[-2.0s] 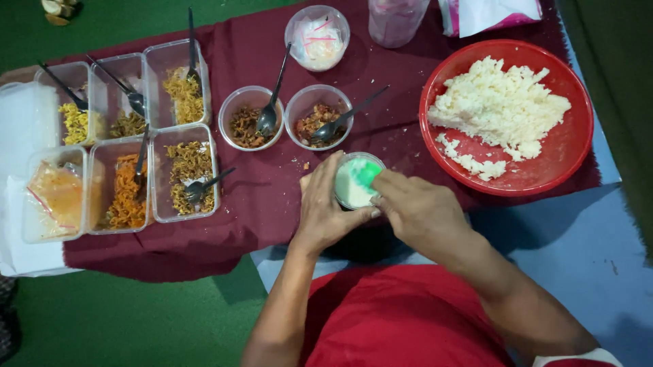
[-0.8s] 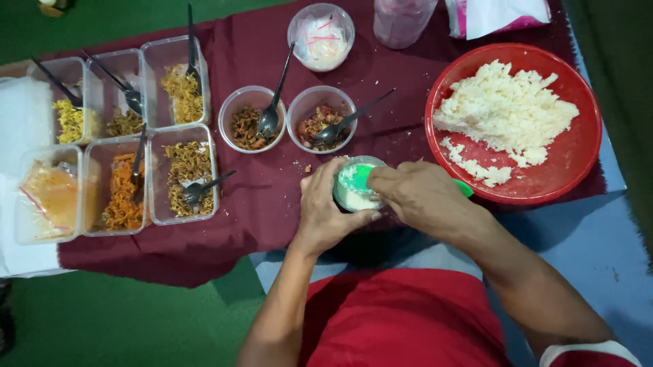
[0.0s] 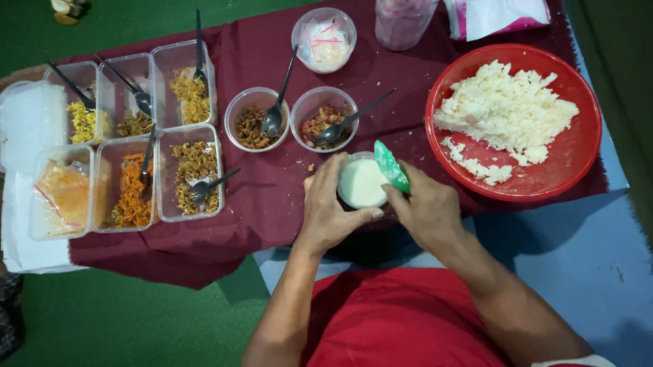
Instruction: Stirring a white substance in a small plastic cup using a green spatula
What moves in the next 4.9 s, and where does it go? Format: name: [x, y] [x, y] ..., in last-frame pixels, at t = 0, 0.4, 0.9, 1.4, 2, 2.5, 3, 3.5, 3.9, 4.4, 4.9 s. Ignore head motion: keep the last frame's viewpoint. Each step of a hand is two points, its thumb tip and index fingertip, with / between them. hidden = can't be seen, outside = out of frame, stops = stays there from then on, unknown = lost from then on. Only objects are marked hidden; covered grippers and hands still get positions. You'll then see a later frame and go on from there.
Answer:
green plastic spatula: [393, 170] [387, 164] [369, 177] [369, 174] [366, 172] [376, 175] [390, 164] [384, 163] [377, 173] [369, 183] [370, 176]
right hand: [386, 185]/[395, 163] [382, 180]/[391, 157] [379, 198]/[375, 187] [384, 192]/[377, 191] [385, 188]/[376, 187] [386, 196]/[376, 185] [385, 182]/[393, 156] [383, 180]/[387, 156] [383, 190]/[381, 170] [378, 208]/[376, 196] [381, 204]/[383, 196]

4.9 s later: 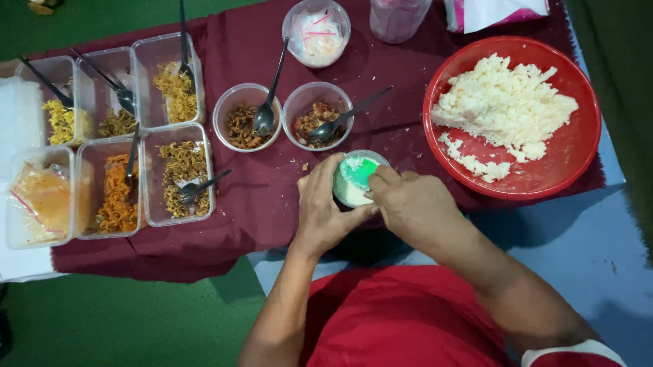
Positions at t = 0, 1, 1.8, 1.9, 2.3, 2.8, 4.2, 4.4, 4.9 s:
green plastic spatula: [366, 173] [363, 176] [375, 155] [377, 154] [364, 177] [361, 175] [388, 170] [380, 162] [379, 151]
right hand: [378, 201]/[380, 193] [377, 193]/[376, 189] [378, 172]/[381, 150] [376, 171]/[383, 146] [377, 200]/[370, 187] [377, 197]/[373, 189] [380, 185]/[394, 161] [379, 178]/[386, 154] [385, 166]/[386, 144]

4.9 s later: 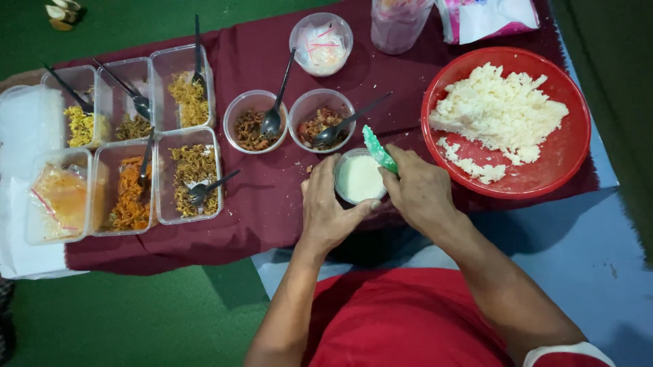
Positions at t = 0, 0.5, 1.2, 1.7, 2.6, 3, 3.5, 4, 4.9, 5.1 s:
green plastic spatula: [380, 153] [378, 148] [363, 182] [366, 183] [366, 178] [367, 174] [382, 161] [370, 174] [366, 178] [365, 176]
right hand: [385, 168]/[386, 147] [383, 167]/[383, 150] [378, 208]/[372, 193] [384, 210]/[379, 190] [386, 190]/[377, 194] [382, 188]/[365, 177] [389, 178]/[388, 158] [379, 193]/[374, 177] [378, 197]/[377, 193] [379, 188]/[377, 190]

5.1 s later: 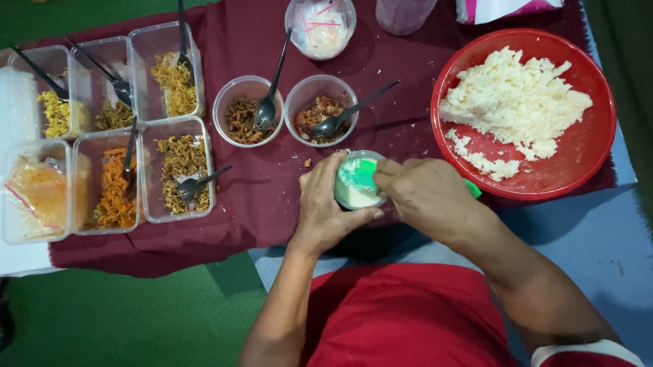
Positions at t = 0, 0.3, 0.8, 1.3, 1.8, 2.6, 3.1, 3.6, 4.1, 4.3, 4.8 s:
green plastic spatula: [369, 173] [366, 175] [393, 175] [381, 152] [366, 177] [366, 175] [364, 177] [396, 162] [381, 162] [370, 178] [366, 177]
right hand: [384, 187]/[382, 189] [385, 189]/[378, 187] [384, 191]/[398, 165] [381, 171]/[388, 149] [379, 203]/[376, 188] [386, 195]/[377, 194] [376, 198]/[368, 186] [386, 176]/[402, 146] [381, 188]/[386, 165] [381, 205]/[375, 184] [380, 205]/[377, 195]

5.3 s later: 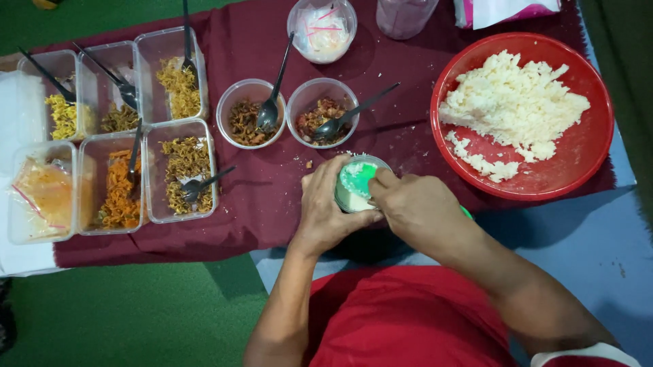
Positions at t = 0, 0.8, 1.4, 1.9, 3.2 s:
green plastic spatula: [366, 179] [393, 174] [377, 157] [373, 174] [367, 183]
right hand: [388, 200]/[379, 197] [381, 191]/[396, 166] [387, 176]/[384, 156] [384, 200]/[381, 181] [384, 202]/[373, 189]

